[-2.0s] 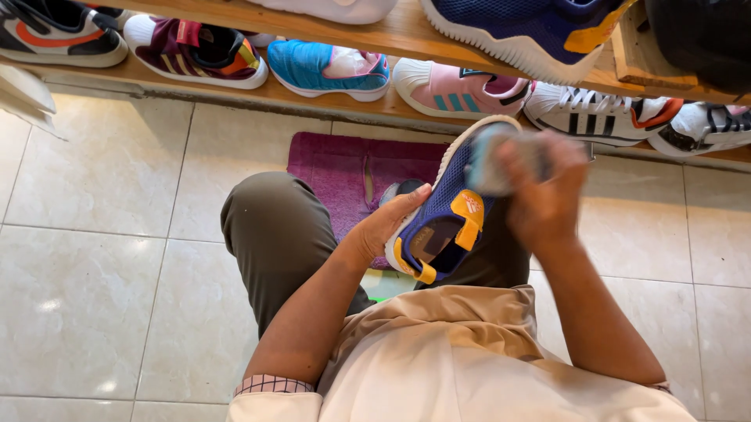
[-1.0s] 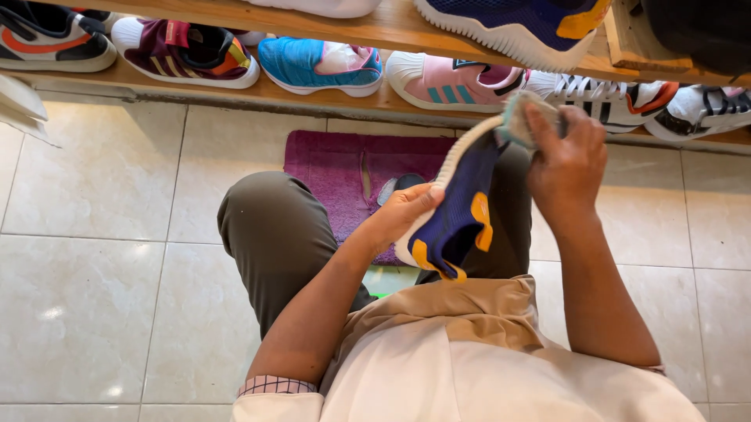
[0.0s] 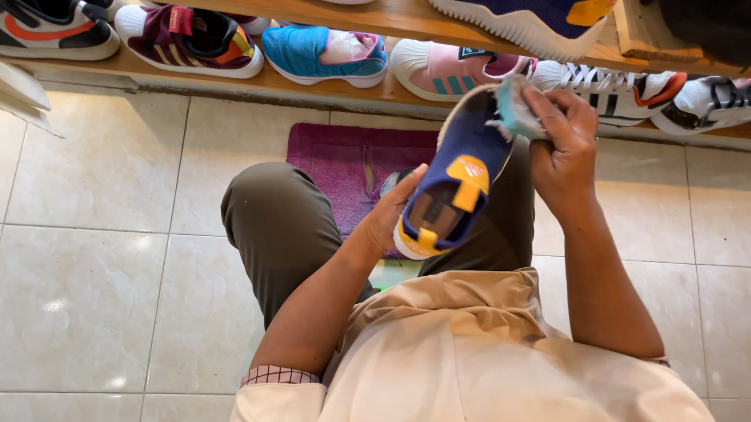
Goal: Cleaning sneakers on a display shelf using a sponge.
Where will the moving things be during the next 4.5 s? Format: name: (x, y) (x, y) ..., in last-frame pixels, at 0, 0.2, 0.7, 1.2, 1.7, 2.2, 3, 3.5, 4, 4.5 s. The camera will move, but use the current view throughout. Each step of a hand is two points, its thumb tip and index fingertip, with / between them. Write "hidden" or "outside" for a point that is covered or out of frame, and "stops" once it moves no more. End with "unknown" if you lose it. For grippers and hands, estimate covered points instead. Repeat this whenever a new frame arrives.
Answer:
navy and yellow slip-on sneaker: (458, 173) (432, 161) (417, 157) (419, 159) (454, 165) (433, 172) (443, 187) (447, 191) (432, 173) (415, 171)
teal and grey sponge: (520, 109) (468, 160) (423, 238) (514, 183) (529, 168) (453, 216) (475, 155) (491, 145) (456, 203) (489, 182)
left hand: (425, 165)/(465, 178) (412, 162)/(453, 166) (397, 162)/(444, 176) (408, 170)/(449, 168) (412, 165)/(419, 140) (433, 192)/(437, 163) (430, 212)/(449, 176) (440, 224)/(453, 177) (425, 204)/(443, 168) (403, 181)/(431, 160)
right hand: (538, 139)/(518, 98) (483, 200)/(475, 157) (431, 237)/(409, 234) (493, 214)/(512, 177) (488, 198)/(501, 160) (467, 222)/(481, 174) (478, 174)/(460, 152) (516, 151)/(501, 106) (472, 207)/(441, 192) (494, 195)/(480, 166)

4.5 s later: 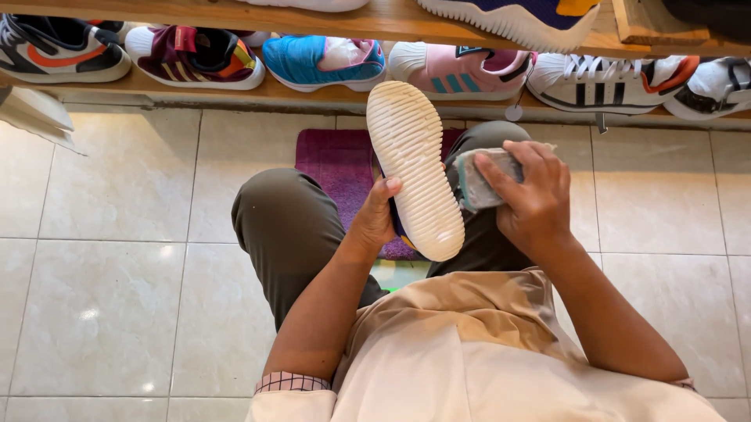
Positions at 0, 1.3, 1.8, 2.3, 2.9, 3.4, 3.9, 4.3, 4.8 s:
navy and yellow slip-on sneaker: (413, 171) (471, 171) (477, 146) (571, 92) outside outside outside outside outside
teal and grey sponge: (487, 178) (631, 203) (590, 244) (619, 219) (710, 100) outside outside outside outside
left hand: (399, 182)/(430, 159) (419, 166)/(427, 129) (436, 132)/(433, 122) (519, 88)/(509, 75) (523, 31)/outside (508, 21)/outside (490, 16)/outside (481, 18)/outside (471, 25)/outside
right hand: (494, 191)/(476, 163) (562, 229)/(575, 184) (566, 230)/(609, 189) (595, 186)/(662, 161) (747, 76)/outside outside outside outside outside

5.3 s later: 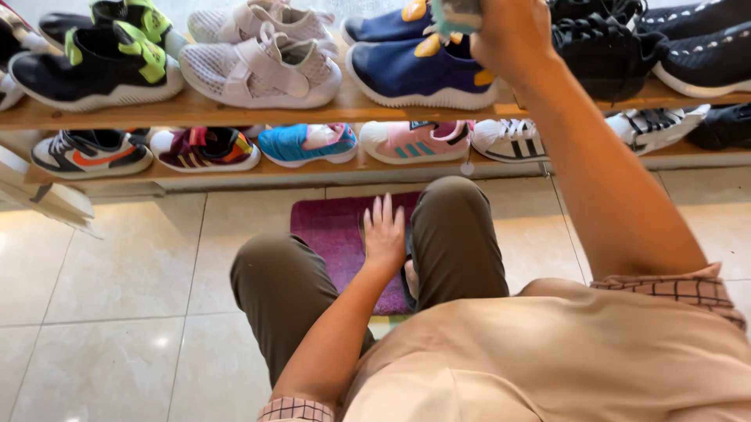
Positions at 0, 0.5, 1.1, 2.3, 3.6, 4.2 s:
teal and grey sponge: (455, 14) (338, 208) (357, 196) (515, 200) (506, 198) (468, 212)
pink sneaker with teal stripes: (415, 142) (415, 142) (415, 142) (415, 142) (464, 195) (459, 218)
left hand: (399, 226)/(398, 206) (408, 233)/(405, 228) (434, 239)/(431, 235) (427, 153)/(395, 127) (419, 253)/(411, 239) (430, 257)/(406, 236)
right hand: (482, 28)/(473, 7) (345, 207)/(329, 181) (367, 198)/(350, 174) (521, 199)/(505, 186) (514, 206)/(512, 185) (478, 218)/(463, 200)

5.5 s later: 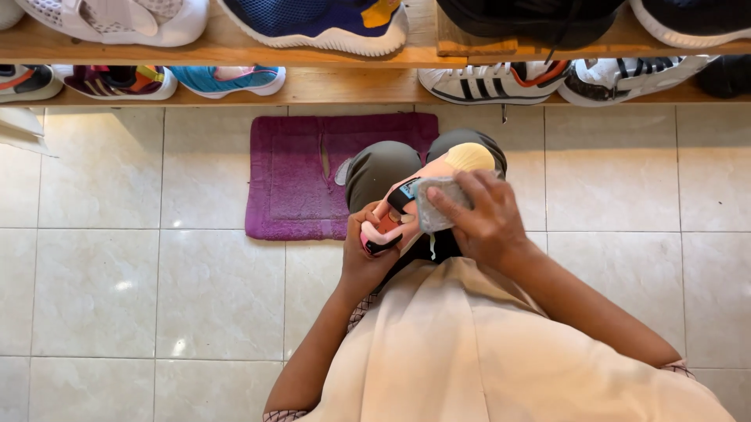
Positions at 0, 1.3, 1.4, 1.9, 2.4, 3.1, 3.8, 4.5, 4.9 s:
teal and grey sponge: (441, 204) (484, 157) (410, 209) (463, 193) (514, 145) (409, 247) (434, 151) (448, 124) (415, 95)
pink sneaker with teal stripes: (417, 199) (442, 208) (467, 183) (445, 208) (452, 197) (419, 175) (397, 192) (396, 191) (332, 129)
left hand: (398, 245)/(379, 219) (423, 251)/(416, 250) (430, 252)/(426, 251) (430, 249)/(436, 242) (419, 243)/(409, 219) (369, 204)/(393, 201) (360, 224)/(387, 216) (366, 221)/(380, 217) (349, 159)/(339, 160)
right hand: (475, 190)/(449, 179) (500, 177)/(482, 147) (445, 206)/(418, 185) (481, 199)/(462, 182) (521, 169)/(509, 140) (411, 251)/(401, 249) (450, 163)/(433, 140) (463, 147)/(449, 114) (422, 106)/(431, 86)

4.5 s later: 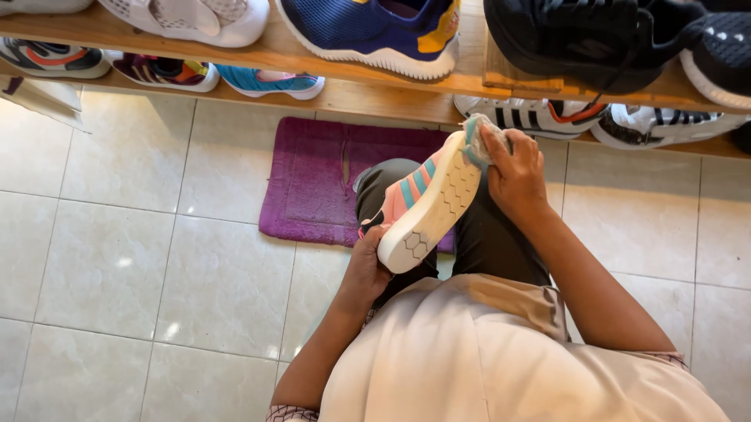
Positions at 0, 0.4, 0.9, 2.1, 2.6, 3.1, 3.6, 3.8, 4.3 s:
teal and grey sponge: (482, 140) (448, 104) hidden (443, 116) (506, 221) (527, 219) (490, 191) (477, 209) (515, 174)
pink sneaker with teal stripes: (425, 202) (367, 130) (370, 93) (362, 106) (389, 99) (407, 87) stops
pink sneaker with teal stripes: hidden hidden hidden hidden (479, 152) (493, 162) (437, 170) (444, 177) (457, 194)
left hand: (386, 226)/(400, 224) (376, 163)/(366, 162) (421, 130)/(402, 121) (416, 135)/(393, 117) (429, 130)/(411, 99) (444, 142)/(444, 122) (452, 136)/(492, 143) (509, 61)/(563, 73) (504, 88)/(554, 114)
right hand: (494, 163)/(486, 130) (453, 116)/(464, 97) (431, 91)/(434, 79) (439, 127)/(451, 95) (503, 203)/(528, 195) (505, 212)/(532, 206) (482, 212)/(499, 169) (474, 207)/(467, 188) (519, 173)/(517, 142)

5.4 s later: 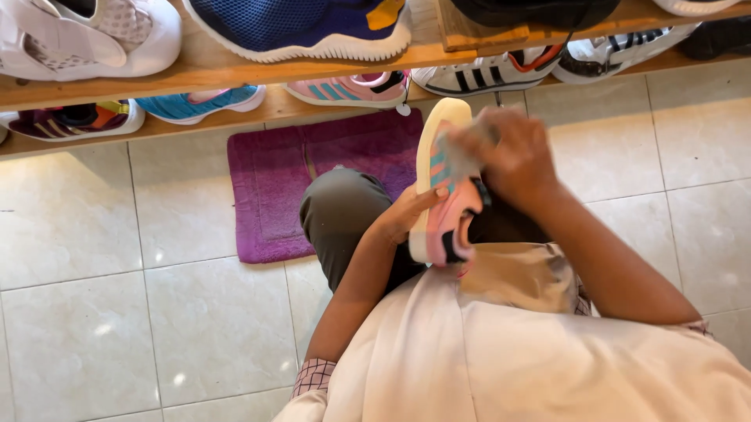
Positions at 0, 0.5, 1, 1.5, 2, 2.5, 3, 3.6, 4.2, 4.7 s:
teal and grey sponge: (467, 150) (470, 125) (442, 199) (432, 243) (475, 168) (475, 183) (501, 120) (472, 160) (458, 180) (463, 177)
pink sneaker with teal stripes: (446, 185) (445, 193) (429, 169) (416, 163) (419, 173) (423, 188) (435, 191) (443, 195) stops
left hand: (442, 187)/(456, 176) (448, 194)/(445, 166) (415, 166)/(430, 160) (391, 157)/(424, 154) unknown
right hand: (474, 155)/(455, 135) (485, 135)/(462, 110) (461, 204)/(440, 178) (441, 247)/(416, 230) (491, 172)/(478, 153) (484, 176)/(470, 158) (516, 135)/(502, 99) (492, 162)/(464, 142) (477, 173)/(457, 163) (472, 178)/(454, 167)

